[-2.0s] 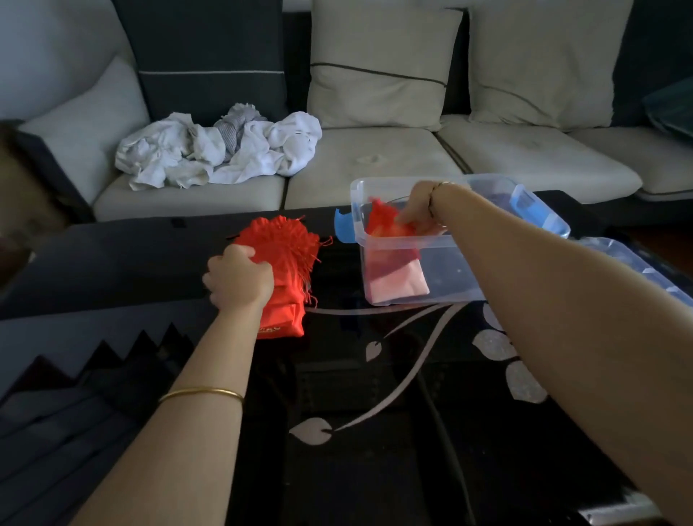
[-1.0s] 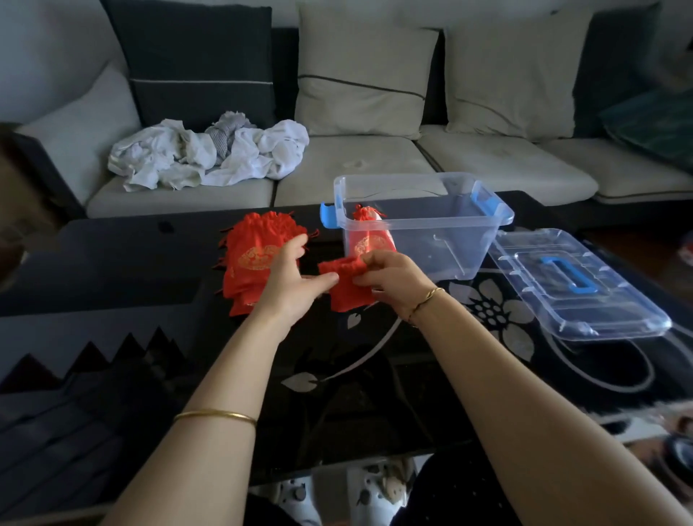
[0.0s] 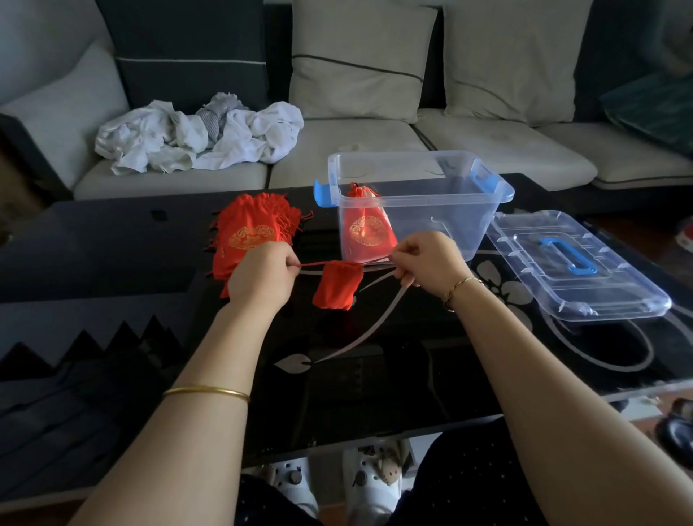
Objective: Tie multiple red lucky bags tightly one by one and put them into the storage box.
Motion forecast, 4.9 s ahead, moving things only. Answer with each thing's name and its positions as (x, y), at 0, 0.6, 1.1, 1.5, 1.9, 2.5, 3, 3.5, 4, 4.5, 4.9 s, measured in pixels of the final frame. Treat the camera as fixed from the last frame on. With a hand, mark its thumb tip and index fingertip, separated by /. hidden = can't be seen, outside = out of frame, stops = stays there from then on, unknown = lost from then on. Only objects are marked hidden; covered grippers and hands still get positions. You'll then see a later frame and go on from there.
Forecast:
small red drawstring bag: (338, 285) (342, 276) (342, 271) (331, 304) (342, 304) (338, 299) (349, 314) (334, 303) (349, 290) (328, 301) (346, 310)
left hand: (294, 258)/(297, 261) (274, 238)/(270, 260) (250, 231)/(256, 240) (347, 230)/(353, 231) (357, 239)/(361, 241) (339, 243)/(342, 238) (351, 245)/(361, 228) (344, 234)/(353, 217) (300, 240)/(310, 253) (339, 248)/(342, 258) (351, 255)/(353, 267)
right hand: (395, 252)/(393, 260) (416, 232)/(419, 255) (426, 254)/(430, 255) (373, 203)/(366, 221) (367, 232)/(354, 256) (356, 253)/(359, 268) (355, 260)/(340, 256) (349, 245)/(343, 256) (379, 260)/(379, 273) (382, 238)/(379, 254) (360, 242)/(349, 266)

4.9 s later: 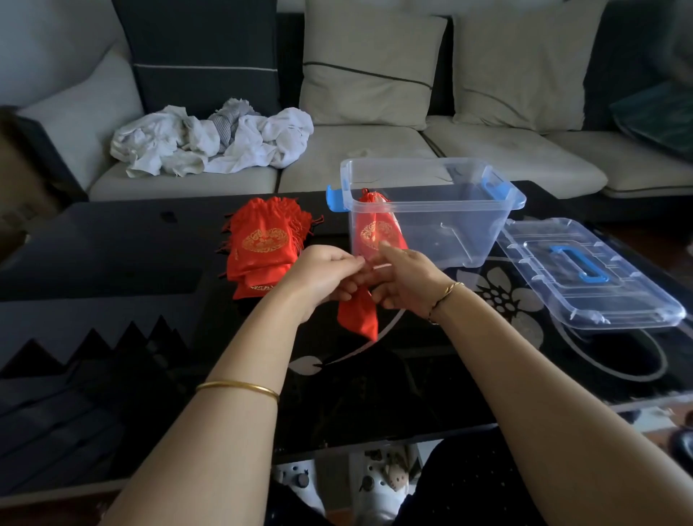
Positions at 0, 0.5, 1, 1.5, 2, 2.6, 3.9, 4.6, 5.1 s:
small red drawstring bag: (358, 313) (348, 303) (358, 297) (370, 289) (357, 276) (386, 153) (381, 225) stops
red lucky bag with gold emblem: (264, 237) (264, 237) (264, 237) (264, 237) (264, 237) (264, 237) (342, 267) (372, 275) (351, 292)
left hand: (364, 259)/(366, 271) (347, 254)/(353, 260) (337, 239)/(337, 235) (362, 259)/(359, 256) (348, 248)/(349, 261) (299, 209)/(309, 217) (322, 281)/(324, 267) (306, 242)/(313, 236) (299, 240)/(303, 246)
right hand: (373, 246)/(361, 270) (351, 274)/(353, 265) (359, 263)/(360, 268) (363, 260)/(363, 266) (369, 263)/(371, 257) (393, 156)/(391, 159) (355, 259)/(354, 242) (415, 246)/(408, 252) (417, 239)/(412, 252)

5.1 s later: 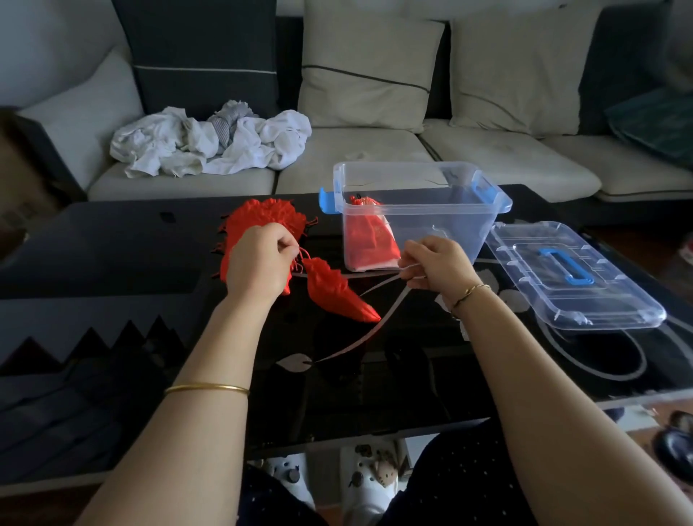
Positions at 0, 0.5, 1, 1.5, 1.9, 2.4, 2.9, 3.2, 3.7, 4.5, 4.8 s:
red lucky bag with gold emblem: (337, 291) (343, 293) (339, 290) (343, 288) (351, 276) (331, 298) (335, 300) (335, 298) (341, 314) (337, 305) (351, 312)
left hand: (290, 241)/(293, 247) (311, 238)/(319, 245) (310, 239)/(313, 236) (294, 244)/(299, 248) (278, 232)/(284, 254) (350, 231)/(359, 226) (357, 235)/(363, 236) (348, 246)/(353, 238) (351, 236)/(365, 213) (333, 226)/(340, 241) (362, 248)/(359, 258)
right hand: (405, 241)/(400, 254) (359, 259)/(350, 285) (366, 272)/(363, 288) (404, 240)/(399, 262) (430, 246)/(426, 251) (372, 194)/(365, 215) (360, 225)/(354, 247) (353, 259)/(357, 276) (348, 246)/(339, 254) (388, 238)/(385, 258) (362, 212)/(352, 242)

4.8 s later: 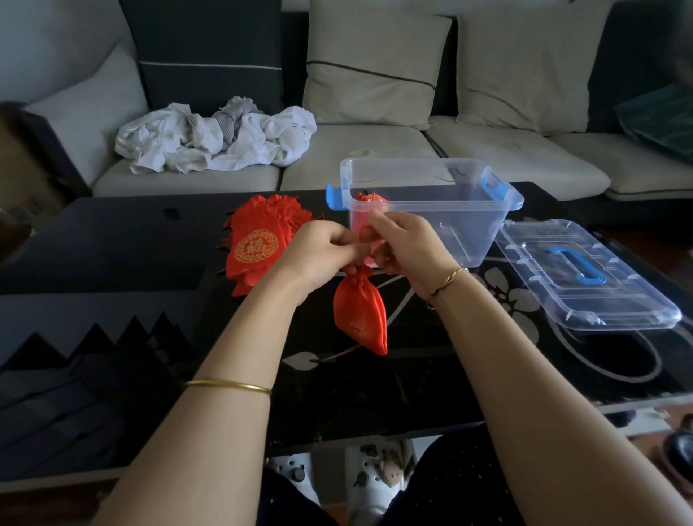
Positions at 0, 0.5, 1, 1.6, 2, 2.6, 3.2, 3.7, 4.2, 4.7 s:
red lucky bag with gold emblem: (361, 310) (352, 305) (351, 291) (360, 288) (349, 281) (386, 158) (375, 221) (375, 209) stops
red lucky bag with gold emblem: (257, 243) (257, 243) (257, 243) (257, 243) (257, 243) (257, 243) (264, 233) (310, 236) (361, 267) (345, 265)
left hand: (372, 245)/(369, 255) (352, 234)/(354, 244) (344, 238)/(331, 210) (341, 234)/(338, 240) (334, 235)/(340, 241) (274, 220)/(276, 230) (247, 239)/(221, 232) (309, 240)/(305, 225) (339, 252)/(346, 234) (323, 243)/(320, 234)
right hand: (372, 208)/(361, 239) (351, 257)/(356, 245) (356, 243)/(359, 253) (378, 245)/(378, 251) (347, 278)/(369, 252) (396, 154)/(396, 152) (391, 192)/(388, 186) (340, 231)/(344, 226) (377, 257)/(375, 248) (401, 246)/(399, 250)

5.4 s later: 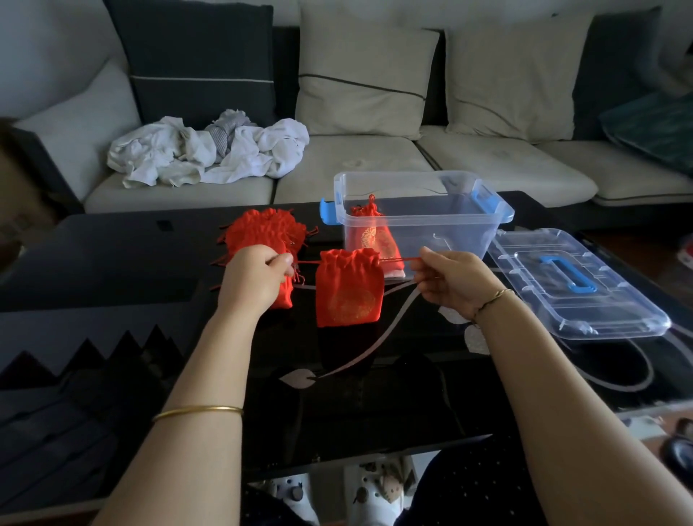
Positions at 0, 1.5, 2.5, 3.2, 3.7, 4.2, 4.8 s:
red lucky bag with gold emblem: (349, 287) (346, 314) (342, 321) (347, 301) (371, 297) (371, 309) (357, 305)
left hand: (285, 250)/(290, 272) (345, 240)/(353, 238) (348, 239)/(359, 222) (316, 237)/(317, 248) (367, 269)/(367, 275) (347, 255)/(353, 262) (321, 245)/(326, 243)
right hand: (418, 248)/(411, 265) (362, 234)/(369, 260) (356, 247)/(345, 262) (385, 236)/(387, 258) (371, 218)/(363, 244) (355, 268)/(361, 262) (343, 259)/(340, 269)

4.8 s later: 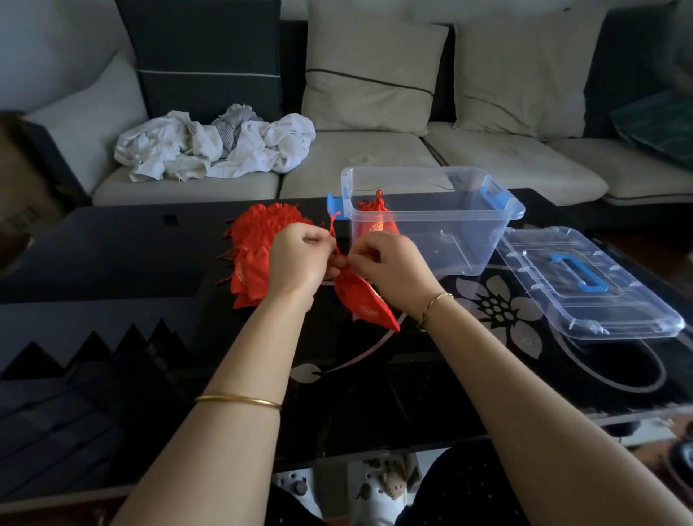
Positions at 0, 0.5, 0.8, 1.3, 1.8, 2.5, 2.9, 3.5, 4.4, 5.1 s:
red lucky bag with gold emblem: (365, 299) (364, 290) (370, 288) (373, 298) (388, 242) (378, 225) (378, 229) (378, 219) stops
small red drawstring bag: (252, 270) (252, 270) (252, 270) (252, 270) (252, 270) (273, 272) (270, 272) (301, 264) (380, 299) (379, 299)
left hand: (328, 239)/(333, 237) (359, 250)/(361, 242) (358, 256)/(355, 253) (334, 242)/(333, 253) (326, 216)/(333, 224) (268, 249)/(234, 244) (250, 251)/(231, 242) (302, 255)/(299, 251) (318, 273)/(316, 281) (296, 254)/(300, 279)
right hand: (351, 254)/(348, 264) (363, 249)/(363, 260) (362, 254)/(359, 263) (378, 254)/(370, 260) (391, 203)/(393, 200) (376, 208)/(384, 200) (374, 209)/(375, 209) (339, 237)/(329, 205) (420, 297)/(422, 309) (444, 268)/(447, 284)

